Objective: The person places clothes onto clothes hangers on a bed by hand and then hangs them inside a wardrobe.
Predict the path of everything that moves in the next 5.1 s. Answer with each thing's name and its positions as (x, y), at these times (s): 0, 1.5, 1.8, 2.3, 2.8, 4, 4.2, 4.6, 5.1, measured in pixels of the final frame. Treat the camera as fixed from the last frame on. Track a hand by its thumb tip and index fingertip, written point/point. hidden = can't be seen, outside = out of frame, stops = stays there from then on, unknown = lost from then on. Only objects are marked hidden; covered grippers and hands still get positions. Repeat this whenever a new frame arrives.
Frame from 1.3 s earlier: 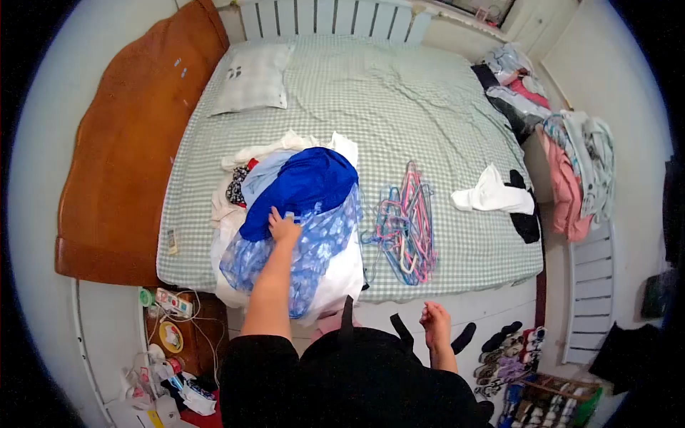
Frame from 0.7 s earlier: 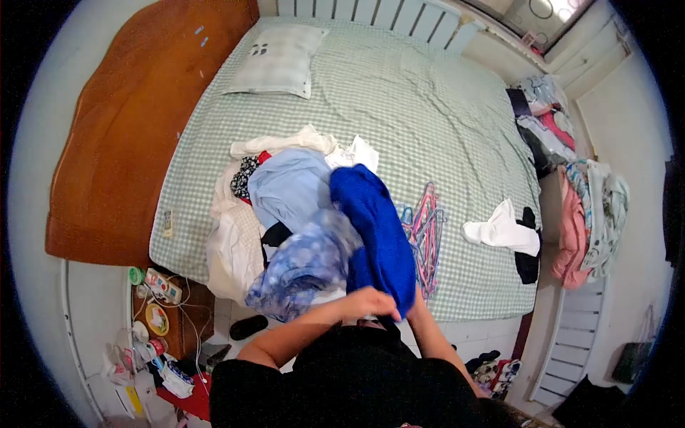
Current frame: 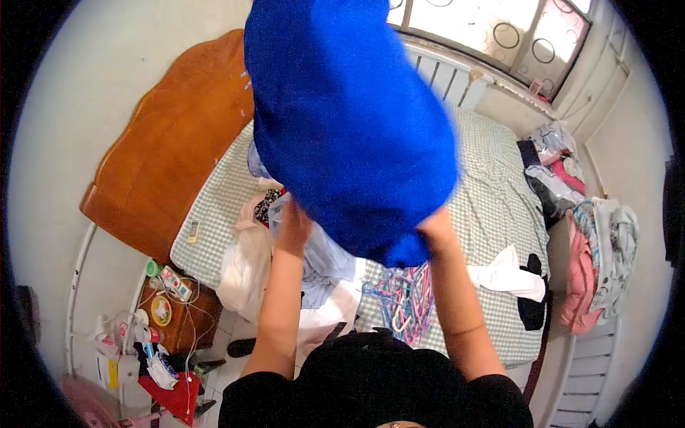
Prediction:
royal blue dress with floral sleeves: (348, 128) (349, 231) (318, 154) (338, 228) (337, 251) (351, 271) (349, 270) (345, 258) (355, 273)
left hand: (294, 190)/(305, 178) (239, 229)/(251, 216) (217, 237)/(228, 217) (359, 310)/(356, 314) (324, 269)/(304, 252) (367, 334)/(372, 330) (357, 334)/(357, 328) (341, 286)/(319, 255) (260, 266)/(258, 261)
right hand: (404, 205)/(409, 175) (416, 172)/(409, 173) (427, 160)/(424, 161) (347, 269)/(344, 273) (345, 295)/(366, 290) (368, 255)/(375, 244) (359, 283)/(364, 278) (350, 245)/(345, 241) (401, 228)/(397, 218)

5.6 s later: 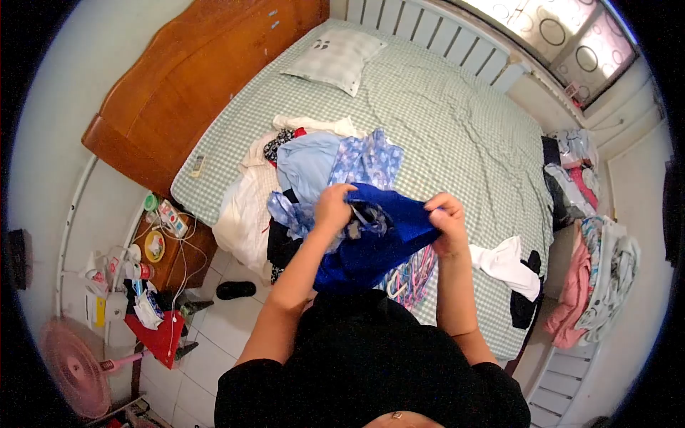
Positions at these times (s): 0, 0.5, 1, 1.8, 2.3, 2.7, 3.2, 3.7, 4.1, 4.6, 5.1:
royal blue dress with floral sleeves: (369, 230) (376, 218) (365, 229) (413, 39) (378, 115) (366, 175) (388, 171) (413, 170) (420, 170) (420, 176) (411, 168)
light blue plastic hanger: hidden hidden hidden hidden hidden hidden hidden (429, 251) (441, 250) (436, 252) (432, 266)
left hand: (349, 200)/(352, 189) (347, 158)/(345, 155) (331, 221)/(335, 212) unknown
right hand: (433, 216)/(428, 206) (434, 194)/(443, 180) (424, 229)/(422, 216) unknown

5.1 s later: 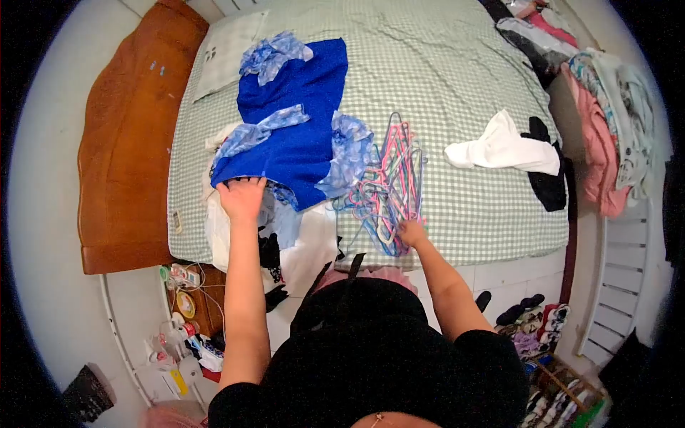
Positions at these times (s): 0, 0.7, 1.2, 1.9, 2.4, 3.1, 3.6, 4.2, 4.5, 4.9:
royal blue dress with floral sleeves: (289, 123) (285, 126) (288, 126) (275, 119) (258, 117) (227, 122) (248, 108) (272, 120) (271, 117) (263, 117)
light blue plastic hanger: (410, 193) (420, 190) (442, 208) (408, 205) (339, 208) (251, 136) (268, 152) (305, 224) (310, 200) (331, 208)
gray-purple thin hanger: hidden (429, 192) (446, 203) (424, 204) (389, 219) (398, 202) stops
left hand: (215, 178)/(237, 156) (213, 179)/(233, 159) (217, 174)/(239, 153) (234, 163)/(258, 146) (241, 152)/(263, 138) (241, 158)/(252, 148) (247, 157)/(245, 155) (281, 192)/(273, 174) (253, 174)/(251, 171) (236, 168)/(248, 165)
right hand: (398, 232)/(400, 226) (403, 221)/(409, 212) (442, 220)/(440, 224) (406, 209)/(414, 196) (377, 235)/(383, 241) (287, 157)/(288, 155) (304, 171)/(304, 167) (314, 241)/(303, 233) (338, 219)/(333, 213) (329, 210)/(331, 207)

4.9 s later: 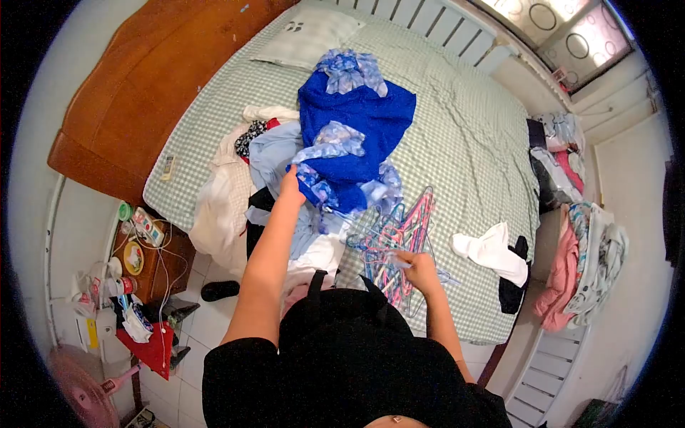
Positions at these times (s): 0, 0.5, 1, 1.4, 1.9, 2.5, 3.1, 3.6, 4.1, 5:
royal blue dress with floral sleeves: (351, 134) (359, 134) (357, 132) (360, 133) (370, 134) (366, 137) (375, 124) (382, 143) (376, 149) (431, 66)
light blue plastic hanger: (398, 259) (369, 222) (365, 218) (370, 206) (374, 207) (396, 172) (428, 184) (439, 196) (410, 206) hidden
left hand: (293, 162)/(303, 166) (319, 163)/(322, 164) (295, 146)/(304, 150) (302, 146)/(302, 146) (355, 160)/(358, 143) (337, 161)/(331, 152) (370, 197)/(367, 180) (387, 250)/(389, 244) (400, 256)/(396, 254) (320, 264)/(317, 256)
right hand: (398, 260)/(397, 257) (389, 249)/(387, 242) (386, 246)/(383, 239) (386, 235)/(385, 228) (382, 232)/(379, 228) (407, 187)/(398, 185) (445, 192)/(433, 184) (471, 140)/(475, 149) (421, 178)/(417, 181) outside

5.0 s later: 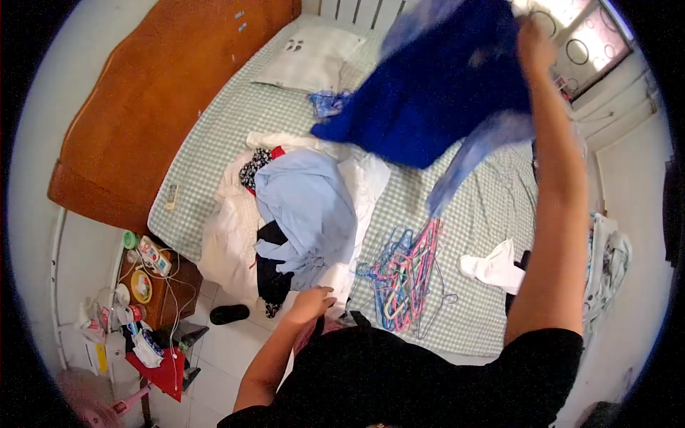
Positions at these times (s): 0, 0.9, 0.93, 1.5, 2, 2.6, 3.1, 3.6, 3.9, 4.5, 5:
royal blue dress with floral sleeves: (439, 91) (388, 108) (388, 111) (393, 117) stops
light blue pleated skirt: (307, 212) (304, 198) (304, 198) (309, 191) (335, 223) (316, 213) (340, 262) (339, 282) (341, 238) (331, 242) (334, 243)
light blue plastic hanger: hidden (382, 173) (380, 178) (372, 192) stops
left hand: (334, 303)/(331, 294) (295, 240)/(288, 236) (297, 239)/(289, 236) (323, 246)/(326, 244) (294, 213)/(298, 209) (316, 254)/(321, 232) (341, 314)/(347, 300) (289, 218)/(296, 208) (327, 216)/(322, 199) (283, 235)/(296, 229) (305, 241)/(284, 230)
right hand: (523, 26)/(524, 24) (376, 170)/(378, 160) (375, 175)/(378, 164) (338, 218)/(342, 213) (393, 279)/(380, 296) (386, 236)/(363, 239) (348, 267)/(340, 263) (364, 347)/(339, 326) (385, 275)/(365, 263) (387, 239)/(395, 224) (373, 233)/(369, 226)

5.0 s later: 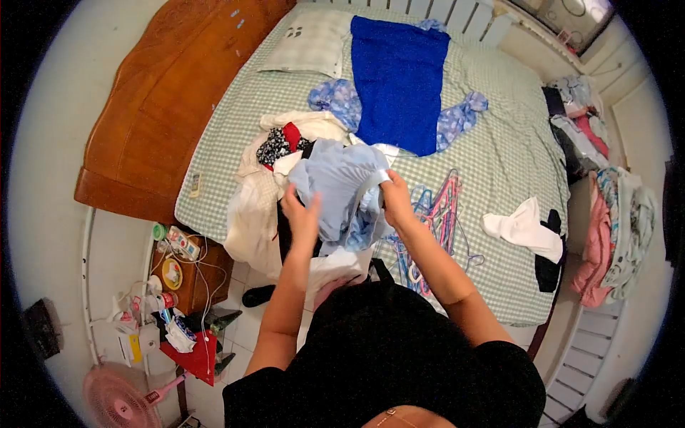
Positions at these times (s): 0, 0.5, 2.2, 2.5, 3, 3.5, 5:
light blue pleated skirt: (340, 195) (350, 201) (326, 137) (233, 57) (313, 144) (327, 161) (363, 162)
left hand: (312, 195)/(293, 188) (319, 260)/(318, 247) (271, 190)/(269, 179) (161, 135)/(146, 105) (292, 255)/(295, 236) (304, 269)/(305, 253) (324, 243)/(317, 233)
right hand: (377, 180)/(372, 175) (425, 230)/(423, 224) (369, 142)/(369, 144) (372, 45)/(342, 24) (384, 232)/(376, 227) (406, 256)/(403, 252) (453, 255)/(456, 251)

